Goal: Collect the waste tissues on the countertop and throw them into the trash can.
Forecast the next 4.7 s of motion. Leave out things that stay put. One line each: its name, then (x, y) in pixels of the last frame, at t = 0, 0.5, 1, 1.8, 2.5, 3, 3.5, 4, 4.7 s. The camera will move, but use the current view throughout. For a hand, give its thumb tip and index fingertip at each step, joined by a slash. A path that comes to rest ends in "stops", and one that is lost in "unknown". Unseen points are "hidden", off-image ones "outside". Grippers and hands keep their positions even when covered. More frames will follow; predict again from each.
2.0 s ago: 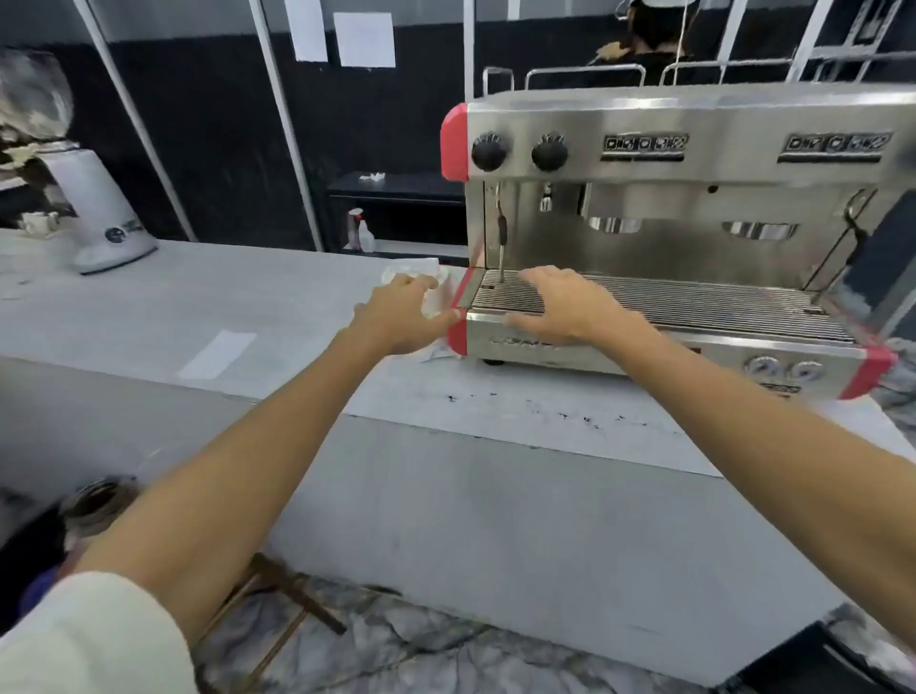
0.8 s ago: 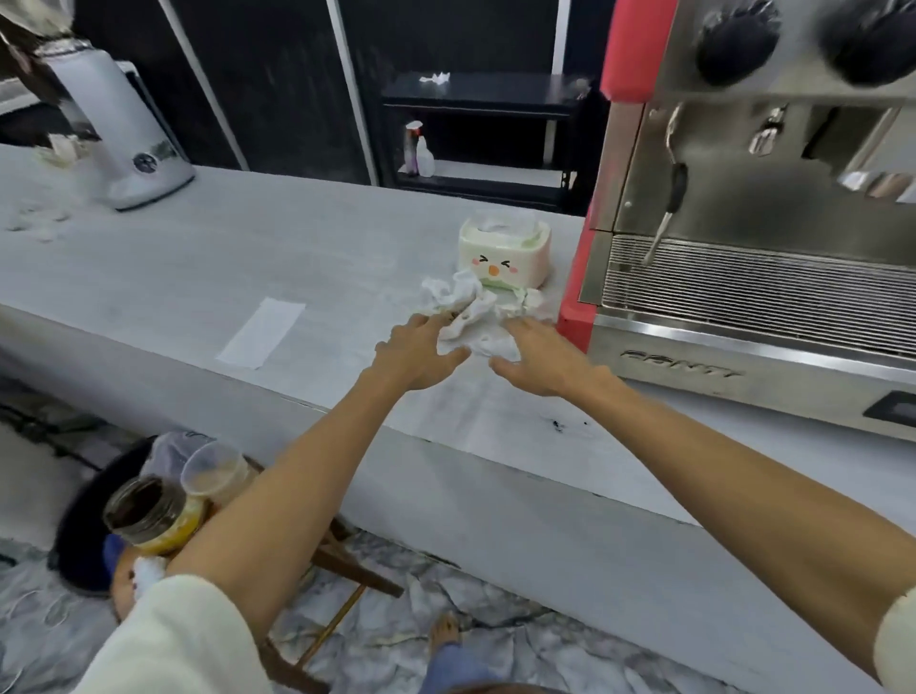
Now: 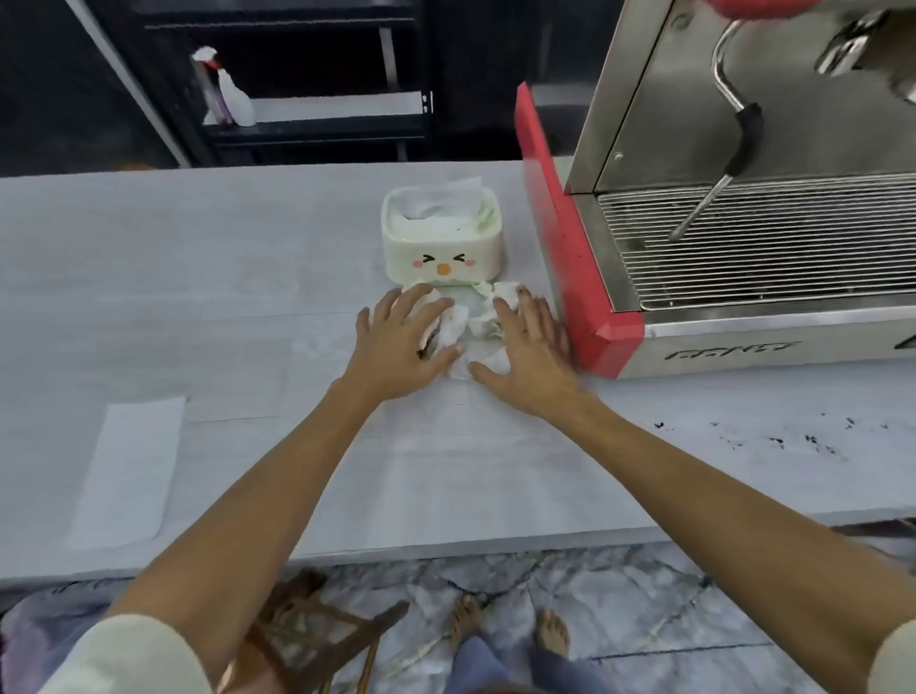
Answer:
crumpled white waste tissues: (464, 323) (458, 323) (463, 338) (512, 387) (753, 454) outside outside outside outside
left hand: (457, 348)/(448, 303) (445, 338)/(439, 321) (446, 349)/(444, 330) (492, 400)/(492, 374) (763, 481)/(735, 442) outside outside outside outside
right hand: (471, 364)/(501, 297) (462, 345)/(478, 309) (482, 346)/(482, 325) (549, 410)/(551, 378) (830, 492)/(836, 460) outside outside outside outside

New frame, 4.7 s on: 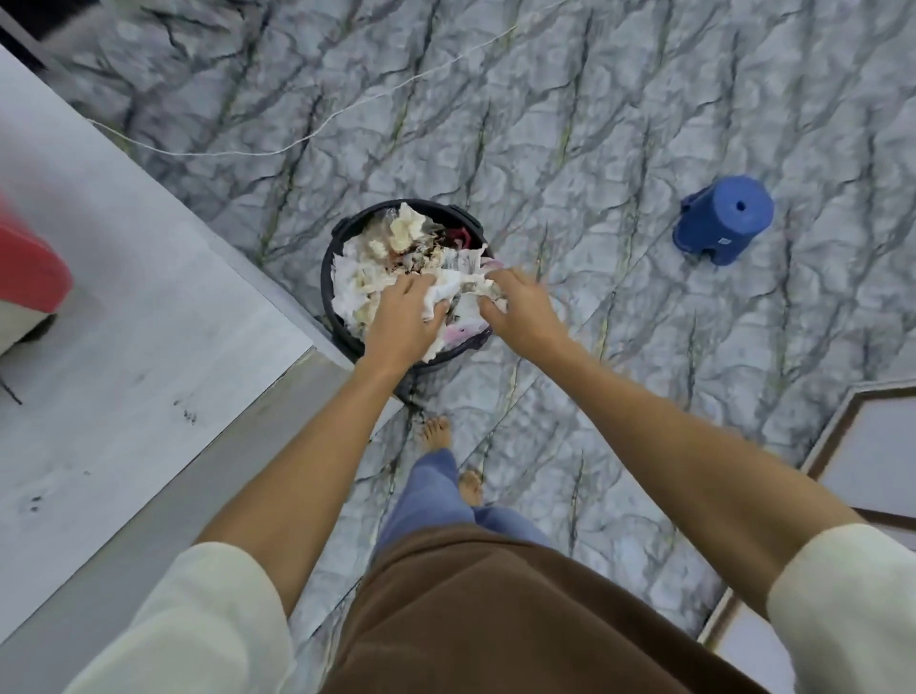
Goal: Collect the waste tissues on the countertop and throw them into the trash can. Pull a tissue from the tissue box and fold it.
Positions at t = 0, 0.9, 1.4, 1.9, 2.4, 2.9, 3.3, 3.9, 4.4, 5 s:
crumpled white waste tissues: (457, 291) (446, 296) (416, 286) (420, 281) hidden hidden hidden hidden hidden hidden
left hand: (441, 304)/(429, 281) (436, 306)/(422, 301) (410, 290)/(395, 292) (417, 287)/(389, 278) (421, 253)/(384, 240) (348, 192)/(297, 173) (213, 298)/(143, 288) outside outside outside
right hand: (485, 300)/(492, 278) (464, 293)/(465, 283) (431, 287)/(433, 273) (433, 280)/(440, 254) (449, 248)/(454, 203) (389, 184)/(384, 117) (257, 257)/(232, 178) outside outside outside

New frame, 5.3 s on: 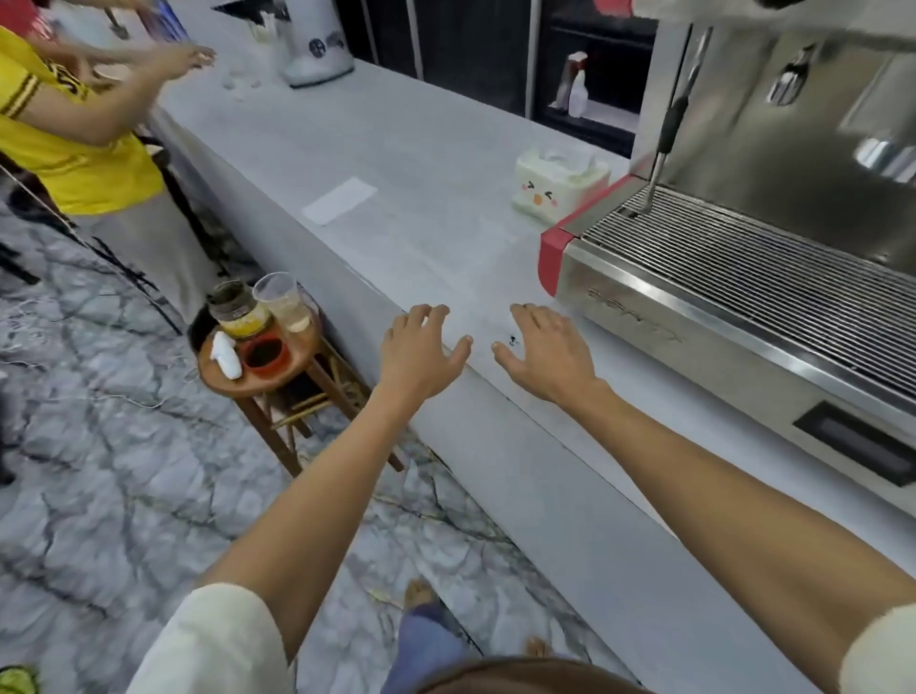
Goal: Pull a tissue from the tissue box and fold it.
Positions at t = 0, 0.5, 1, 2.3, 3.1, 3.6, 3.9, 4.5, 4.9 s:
clean white tissue: (565, 159) (565, 159) (565, 159) (557, 145) (559, 146) (512, 151) (500, 192) (483, 274) (485, 269)
left hand: (467, 337)/(443, 311) (421, 285)/(410, 261) (446, 234)/(439, 214) (536, 166)/(548, 135) (530, 169)/(543, 138) (503, 162)/(516, 122) (489, 185)/(503, 148) (481, 253)/(481, 240) (481, 259)/(500, 243)
right hand: (497, 345)/(515, 313) (457, 291)/(486, 265) (464, 244)/(496, 222) (557, 148)/(588, 134) (571, 144)/(571, 146) (524, 156)/(523, 161) (501, 182)/(502, 187) (478, 254)/(476, 262) (483, 250)/(478, 250)

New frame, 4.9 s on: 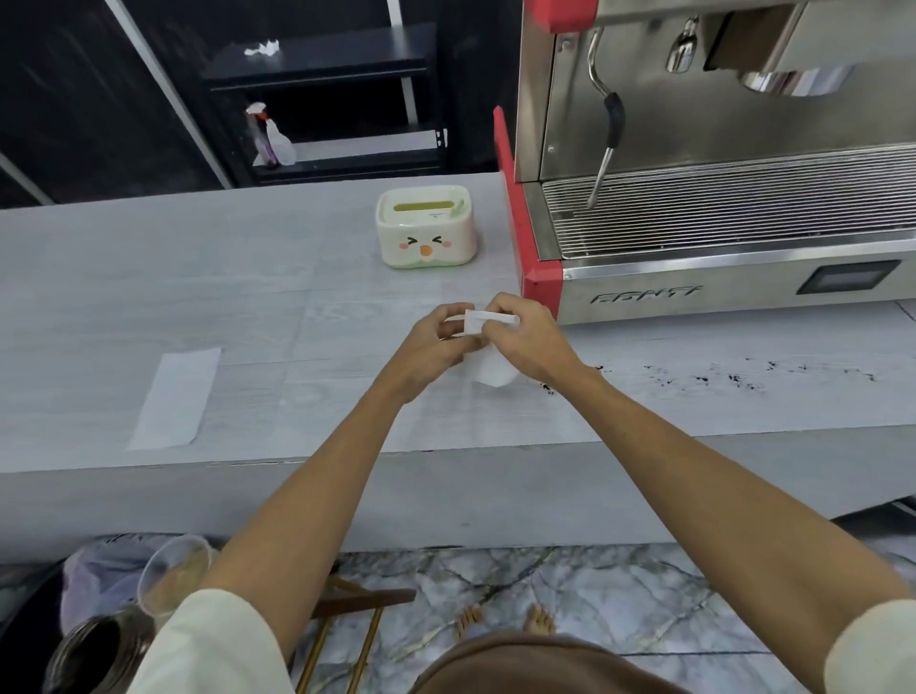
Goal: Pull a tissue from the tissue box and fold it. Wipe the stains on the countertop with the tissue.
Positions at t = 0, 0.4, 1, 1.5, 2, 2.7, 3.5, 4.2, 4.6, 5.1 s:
clean white tissue: (488, 345) (472, 357) (477, 366) (497, 375) (496, 365) (573, 367) (602, 367) (691, 359) (727, 355) (672, 370)
left hand: (486, 338)/(476, 310) (468, 349)/(465, 323) (465, 372)/(470, 336) (462, 365)/(458, 344) (457, 374)/(451, 349) (476, 380)/(464, 350) (522, 384)/(511, 356) (576, 381)/(558, 350) (592, 381)/(574, 350) (601, 371)/(580, 344)
right hand: (487, 328)/(487, 332) (474, 345)/(482, 326) (504, 351)/(496, 325) (524, 361)/(532, 328) (482, 394)/(491, 371) (563, 394)/(568, 366) (562, 407)/(570, 381) (652, 386)/(652, 362) (699, 377)/(693, 356) (642, 401)/(636, 381)

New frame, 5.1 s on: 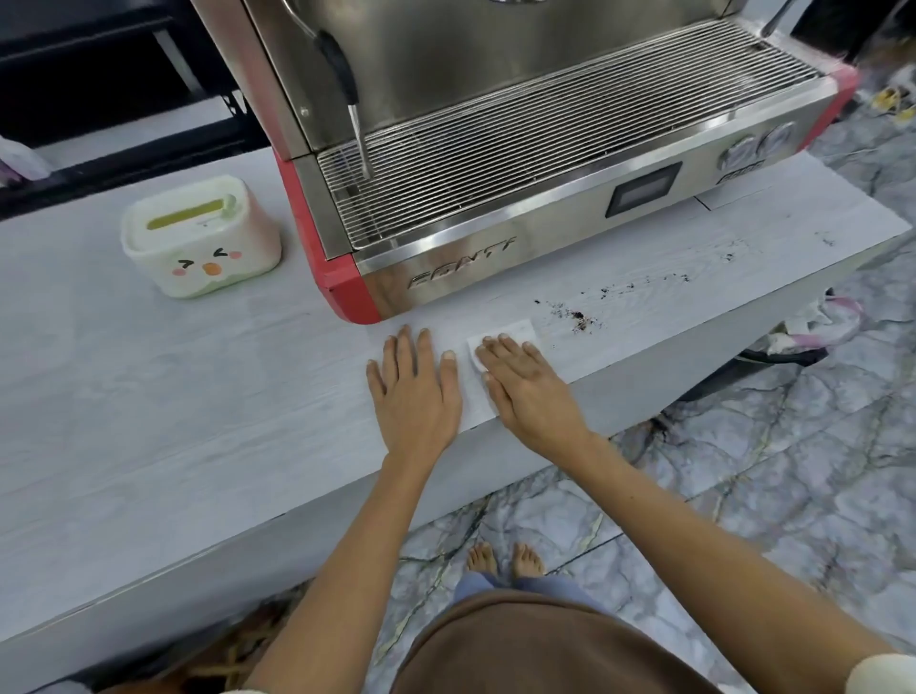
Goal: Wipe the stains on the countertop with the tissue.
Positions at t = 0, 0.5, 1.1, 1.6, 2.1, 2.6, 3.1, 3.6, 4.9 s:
clean white tissue: (502, 342) (528, 313) (589, 287) (639, 272) (613, 283) (603, 275) (659, 260) (712, 244) (695, 249)
left hand: (442, 357)/(419, 329) (459, 359)/(432, 328) (502, 347)/(471, 314) (539, 333)/(506, 302) (547, 319)/(523, 294) (555, 312)/(524, 289) (580, 309)/(548, 282) (604, 303)/(571, 277) (657, 281)/(629, 260)
right hand: (490, 375)/(484, 352) (511, 347)/(508, 320) (577, 316)/(569, 291) (631, 294)/(620, 277) (613, 311)/(598, 297) (590, 311)/(581, 289) (648, 292)/(636, 271) (702, 271)/(688, 251) (692, 279)/(670, 263)

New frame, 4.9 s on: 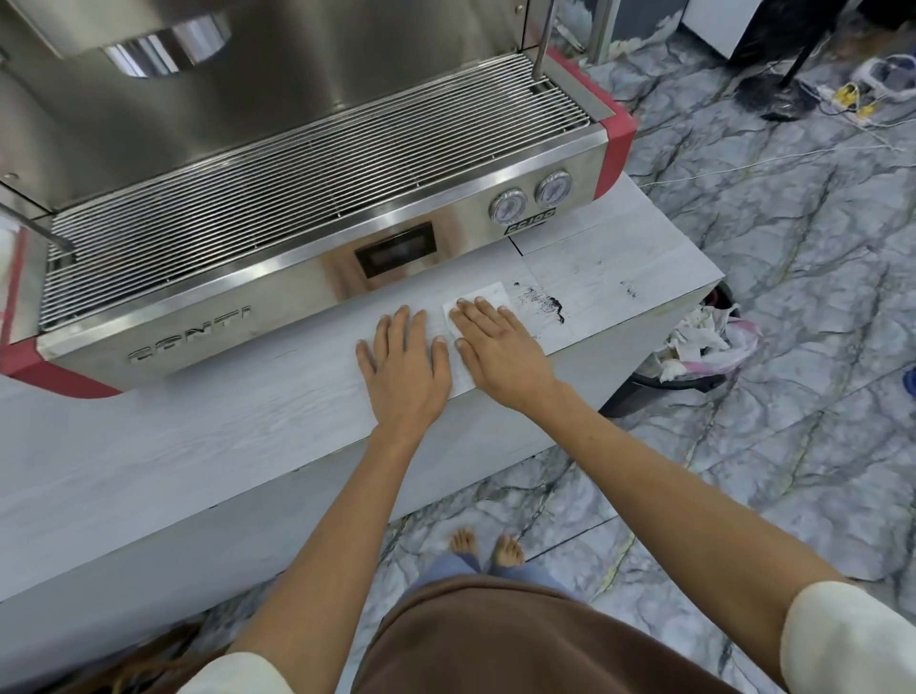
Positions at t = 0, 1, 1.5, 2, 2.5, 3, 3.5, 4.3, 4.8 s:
clean white tissue: (477, 305) (563, 267) (499, 274) (525, 269) (594, 248) (529, 292) (547, 299) (629, 256) (562, 281)
left hand: (435, 340)/(419, 314) (447, 340)/(427, 311) (446, 329)/(430, 306) (461, 315)/(439, 299) (467, 314)/(448, 298) (464, 315)/(446, 296) (473, 319)/(450, 298) (502, 309)/(478, 288) (504, 300)/(484, 283)
right hand: (464, 340)/(461, 317) (555, 294)/(545, 271) (506, 296)/(497, 275) (515, 300)/(508, 278) (589, 270)/(578, 254) (530, 318)/(515, 303) (535, 336)/(531, 308) (620, 288)/(611, 268) (565, 313)/(553, 292)

